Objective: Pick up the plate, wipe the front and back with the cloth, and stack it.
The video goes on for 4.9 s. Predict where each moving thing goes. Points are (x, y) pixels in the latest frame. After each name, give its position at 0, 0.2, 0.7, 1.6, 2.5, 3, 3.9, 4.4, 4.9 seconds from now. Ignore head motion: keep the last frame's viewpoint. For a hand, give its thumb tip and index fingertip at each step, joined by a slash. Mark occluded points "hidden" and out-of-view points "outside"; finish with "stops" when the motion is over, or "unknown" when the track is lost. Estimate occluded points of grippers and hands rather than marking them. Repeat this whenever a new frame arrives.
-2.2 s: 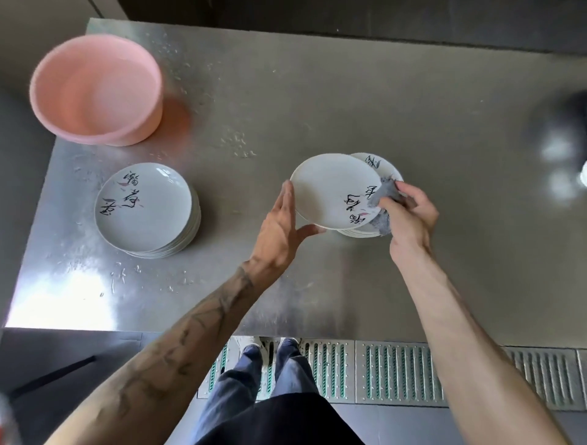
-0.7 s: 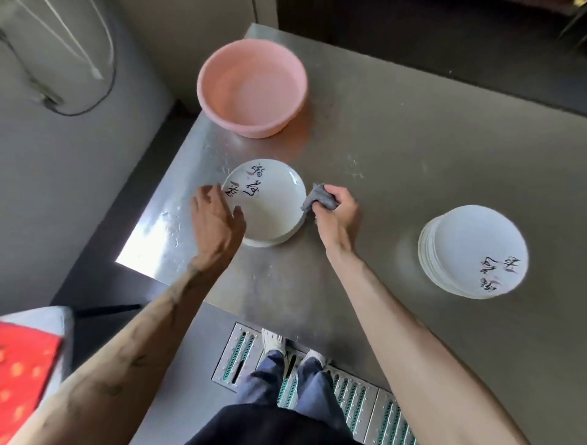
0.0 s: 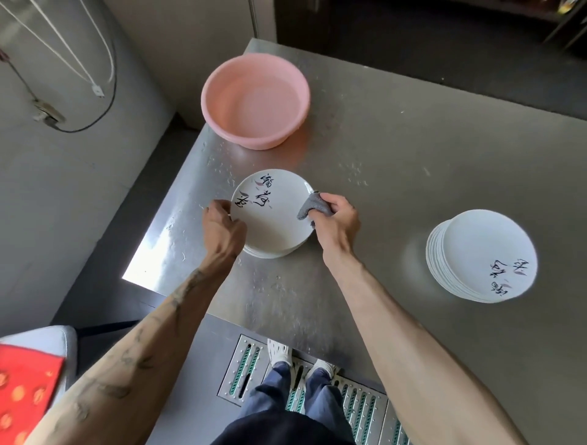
gray cloth: (314, 206) (349, 215) (401, 275) (349, 247) (328, 261) (336, 243) (369, 256) (337, 277) (338, 274)
white plate with calligraphy: (273, 211) (303, 212) (357, 271) (358, 264) (355, 261) stops
left hand: (236, 226)/(233, 210) (260, 223)/(257, 204) (317, 282)/(317, 264) (346, 296)/(317, 253) (345, 293)/(315, 252) stops
right hand: (311, 216)/(314, 198) (344, 227)/(349, 207) (396, 288)/(394, 275) (350, 254)/(354, 240) (332, 265)/(330, 252) (339, 249)/(338, 238) (374, 264)/(372, 253) (342, 282)/(339, 272) (347, 282)/(341, 270)

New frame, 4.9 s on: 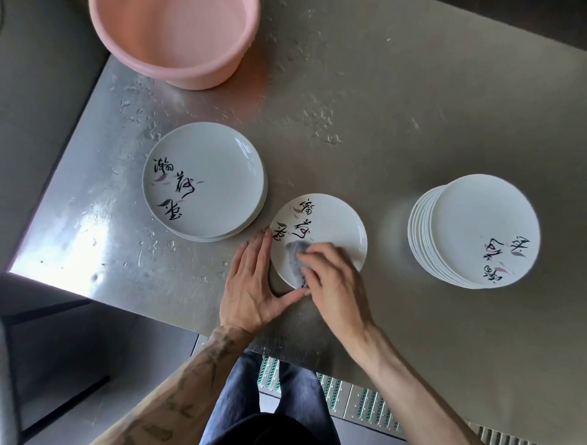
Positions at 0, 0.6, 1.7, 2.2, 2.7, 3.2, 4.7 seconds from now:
gray cloth: (297, 260) (337, 231) (326, 209) (343, 258) (346, 285) (396, 230) (338, 228)
white plate with calligraphy: (317, 242) (317, 243) (318, 239) (319, 238) (327, 247) (353, 261) (361, 245)
left hand: (308, 284)/(265, 232) (308, 284)/(266, 230) (306, 283)/(267, 231) (304, 283)/(269, 232) (298, 285)/(319, 258) (339, 261)/(310, 286) (300, 236)/(332, 238)
right hand: (309, 270)/(302, 255) (355, 243)/(344, 224) (338, 220)/(332, 207) (351, 269)/(349, 260) (351, 297)/(351, 271) (398, 245)/(410, 214) (360, 241)/(356, 204)

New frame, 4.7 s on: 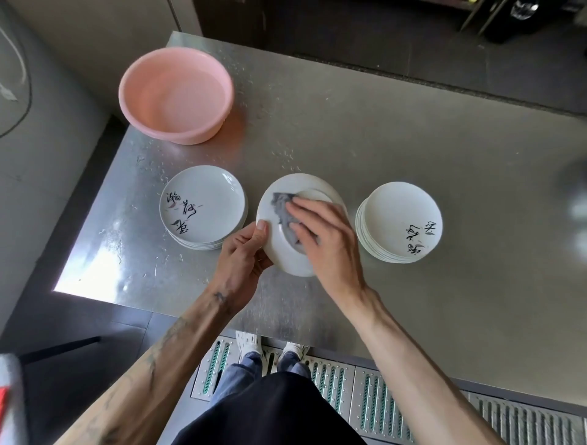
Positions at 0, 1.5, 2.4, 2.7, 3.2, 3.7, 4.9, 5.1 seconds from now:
gray cloth: (286, 215) (325, 205) (258, 234) (267, 238) (339, 209) (326, 194) (386, 228) (413, 230)
white plate with calligraphy: (302, 225) (294, 217) (283, 210) (282, 210) (291, 222) (297, 233) (340, 221) (361, 217)
left hand: (266, 224)/(286, 224) (255, 221)/(274, 218) (249, 223)/(266, 223) (249, 222)/(264, 225) (248, 227)/(266, 219) (259, 234)/(277, 239) (337, 238)/(338, 232) (363, 240)/(368, 230)
right hand: (300, 221)/(294, 200) (329, 215)/(328, 194) (271, 248)/(267, 230) (279, 249)/(275, 231) (341, 214)/(338, 194) (327, 199)/(322, 181) (379, 209)/(391, 209) (407, 220)/(422, 211)

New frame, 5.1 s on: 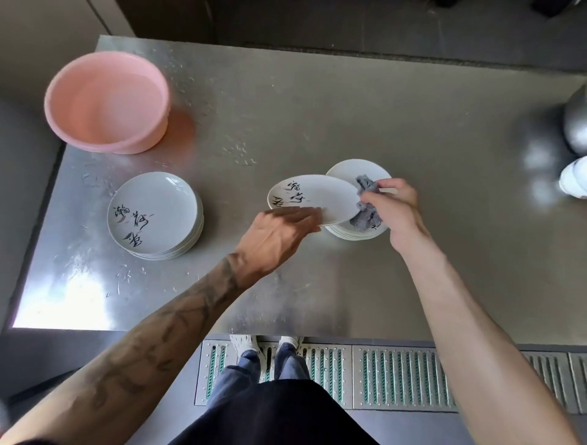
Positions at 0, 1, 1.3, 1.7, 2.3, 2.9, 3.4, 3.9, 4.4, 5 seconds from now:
gray cloth: (367, 206) (396, 210) (401, 204) (397, 201) (238, 201) (199, 208) (270, 216) (273, 243) (244, 244) (253, 231)
white plate with calligraphy: (314, 200) (351, 201) (355, 200) (360, 198) stops
white plate with calligraphy: (152, 213) (152, 213) (152, 213) (152, 213) (152, 213) (154, 214) (242, 234) (265, 256) (268, 245) (262, 250)
left hand: (314, 223)/(319, 213) (353, 240)/(326, 183) (356, 241)/(330, 182) (362, 238)/(333, 180) (162, 217)/(148, 201) (118, 228)/(107, 219) (207, 247)/(203, 230) (254, 265)/(232, 236) (260, 291)/(229, 242) (262, 285)/(228, 234)
right hand: (359, 196)/(372, 185) (388, 201)/(404, 195) (395, 198)/(411, 193) (392, 196)/(407, 189) (232, 199)/(242, 189) (193, 205)/(201, 195) (264, 218)/(270, 204) (277, 253)/(277, 240) (246, 256)/(243, 243) (255, 242)/(254, 230)

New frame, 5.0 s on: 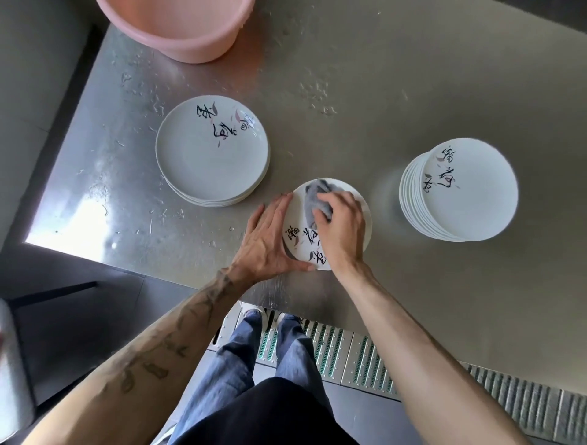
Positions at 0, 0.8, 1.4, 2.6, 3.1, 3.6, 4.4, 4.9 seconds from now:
gray cloth: (318, 199) (309, 191) (308, 230) (351, 200) (300, 228) (316, 237) (353, 239) (371, 242)
white plate with calligraphy: (326, 224) (329, 219) (331, 218) (332, 216) (334, 217) (334, 216) (336, 215) (342, 214)
left hand: (318, 266)/(286, 194) (320, 260)/(288, 190) (322, 262)/(289, 192) (321, 259)/(291, 192) (318, 254)/(290, 192) (320, 260)/(291, 192) (323, 259)/(291, 192) (324, 247)/(339, 222)
right hand: (318, 212)/(319, 198) (313, 207)/(312, 192) (321, 244)/(312, 230) (364, 215)/(355, 202) (305, 238)/(302, 221) (320, 250)/(314, 235) (357, 256)/(355, 235) (371, 249)/(376, 233)

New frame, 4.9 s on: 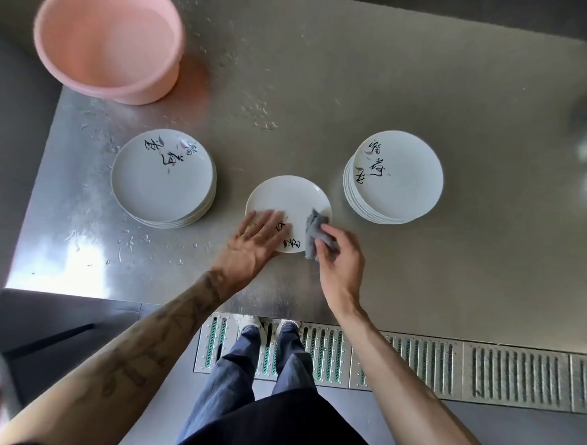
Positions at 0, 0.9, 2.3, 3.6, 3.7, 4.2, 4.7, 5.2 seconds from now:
gray cloth: (317, 235) (261, 190) (274, 160) (261, 157) (260, 156) (305, 151) (260, 194) (283, 191)
white plate with calligraphy: (288, 214) (289, 225) (276, 200) (261, 192) (260, 192) (262, 191) (260, 172) (252, 166)
left hand: (278, 246)/(288, 222) (261, 221)/(279, 230) (233, 199)/(257, 195) (216, 197)/(239, 192) (213, 196)/(238, 191) (210, 197)/(232, 187) (224, 190)/(247, 193) (216, 185)/(237, 176)
right hand: (319, 241)/(320, 226) (281, 204)/(270, 177) (291, 193)/(280, 165) (274, 172)/(262, 150) (277, 163)/(262, 138) (311, 153)/(302, 133) (252, 221)/(248, 197) (288, 215)/(288, 190)

